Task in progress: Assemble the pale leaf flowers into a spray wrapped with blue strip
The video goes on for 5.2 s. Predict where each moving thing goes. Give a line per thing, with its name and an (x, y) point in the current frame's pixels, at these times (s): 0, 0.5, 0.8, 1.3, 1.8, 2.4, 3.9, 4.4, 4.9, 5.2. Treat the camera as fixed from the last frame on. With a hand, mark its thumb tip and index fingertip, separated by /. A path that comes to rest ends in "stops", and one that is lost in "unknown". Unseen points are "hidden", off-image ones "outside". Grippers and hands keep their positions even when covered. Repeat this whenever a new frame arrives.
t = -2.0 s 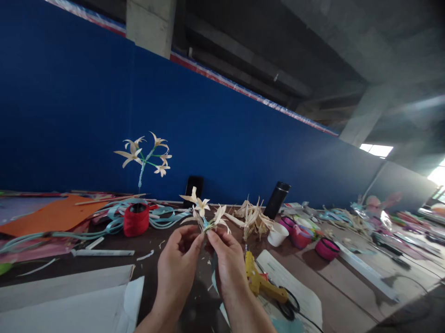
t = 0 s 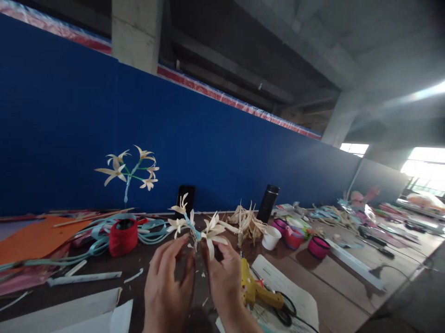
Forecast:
left hand: (191, 253)/(187, 238) (193, 245)/(185, 242) (192, 245)/(184, 239) (193, 244)/(184, 239) (190, 244)/(181, 239) (192, 245)/(177, 240) (191, 245)/(186, 238) (192, 245)/(185, 237) (190, 244)/(182, 238) (188, 244)/(179, 242)
right hand: (206, 245)/(202, 242) (204, 243)/(199, 244) (201, 245)/(197, 246) (199, 246)/(193, 240) (197, 248)/(192, 240) (200, 248)/(195, 247) (202, 243)/(197, 242) (199, 246)/(193, 241) (197, 250)/(190, 247) (197, 247)/(191, 240)

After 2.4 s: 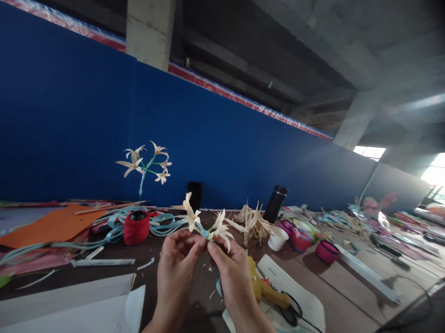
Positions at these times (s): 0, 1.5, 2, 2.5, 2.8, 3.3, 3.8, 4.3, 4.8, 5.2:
left hand: (204, 238)/(189, 233) (204, 238)/(198, 231) (204, 238)/(196, 230) (202, 237)/(194, 231) (200, 237)/(192, 235) (198, 238)/(192, 235) (200, 237)/(191, 236) (204, 239)/(196, 233) (207, 241)/(207, 243) (207, 243)/(208, 246)

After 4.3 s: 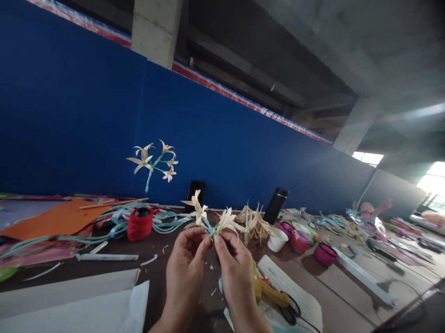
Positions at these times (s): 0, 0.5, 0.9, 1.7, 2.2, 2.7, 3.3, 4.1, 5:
light blue wrapping strip: (220, 284) (221, 281) (222, 279) (222, 276) (225, 275) (224, 286) (212, 294) (209, 325) (208, 322)
left hand: (210, 237)/(202, 231) (212, 239)/(212, 241) (214, 240)/(214, 244) (213, 240)/(211, 240) (214, 240)/(213, 236) (212, 240)/(211, 237) (212, 241)/(212, 240) (207, 241)/(206, 240) (205, 252)/(208, 246)
right hand: (218, 237)/(213, 235) (219, 241)/(216, 238) (221, 243)/(215, 233) (219, 239)/(214, 236) (219, 237)/(218, 232) (222, 243)/(217, 232) (223, 247)/(217, 245) (220, 246)/(214, 238) (215, 247)/(210, 249)

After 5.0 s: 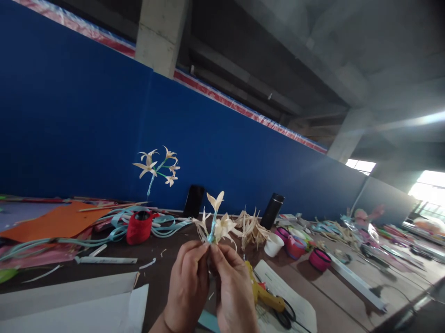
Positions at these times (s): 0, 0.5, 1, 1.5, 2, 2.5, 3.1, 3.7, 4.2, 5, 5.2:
pale leaf flower spray: (215, 228) (227, 227) (224, 229) (224, 229) (221, 227) (219, 226) (219, 227) (218, 225) (218, 226) (213, 222) (211, 221)
light blue wrapping strip: (208, 320) (214, 314) (213, 314) (209, 313) (228, 276) (235, 288) (212, 320) (211, 324) (213, 310) (203, 317) (197, 318)
left hand: (205, 254)/(208, 248) (213, 251)/(206, 231) (219, 246)/(219, 251) (220, 249)/(217, 250) (216, 251)/(213, 249) (215, 250)/(212, 247) (215, 250)/(211, 247) (215, 246)/(212, 245) (217, 248)/(214, 247) (211, 244)/(208, 245) (208, 242)/(205, 243)
right hand: (214, 249)/(210, 251) (227, 242)/(222, 238) (228, 243)/(222, 239) (229, 247)/(221, 239) (231, 249)/(223, 243) (234, 251)/(224, 242) (233, 250)/(230, 240) (228, 253)/(223, 249) (225, 258)/(220, 253) (217, 277)/(213, 252) (210, 291)/(205, 265)

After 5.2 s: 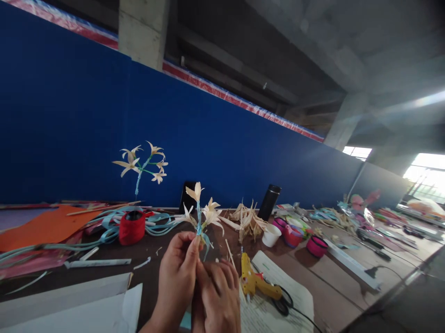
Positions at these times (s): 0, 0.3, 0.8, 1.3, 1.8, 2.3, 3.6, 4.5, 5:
pale leaf flower spray: (201, 217) (204, 218) (207, 220) (209, 222) (213, 225) (213, 226) (216, 226) (219, 228) (215, 225)
light blue wrapping strip: (187, 318) (200, 322) (200, 320) (204, 317) (206, 318) (207, 320) (162, 303) (212, 299) (218, 296)
left hand: (199, 239)/(196, 240) (200, 239)/(199, 242) (204, 240)/(203, 242) (207, 243)/(204, 244) (205, 246)/(204, 245) (200, 248)/(201, 247) (204, 262)/(213, 244) (210, 253)/(208, 243) (198, 238)/(188, 223)
right hand: (201, 288)/(195, 263) (223, 256)/(223, 239) (212, 240)/(206, 235) (216, 237)/(211, 243) (216, 237)/(212, 243) (218, 241)/(215, 251) (216, 244)/(213, 239) (221, 241)/(217, 239) (218, 234)/(213, 236)

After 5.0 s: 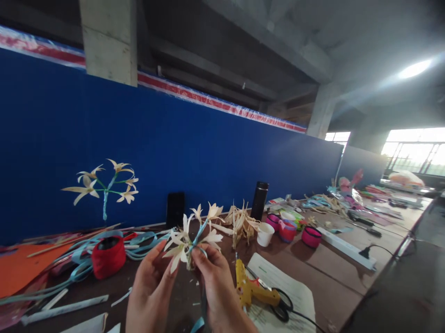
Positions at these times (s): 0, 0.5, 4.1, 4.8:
pale leaf flower spray: (194, 239) (187, 242) (175, 263) (173, 253)
light blue wrapping strip: (199, 324) (194, 322) (217, 271) (211, 270)
left hand: (175, 258)/(166, 241) (185, 258)/(186, 250) (188, 270)/(183, 271) (190, 264)/(186, 263)

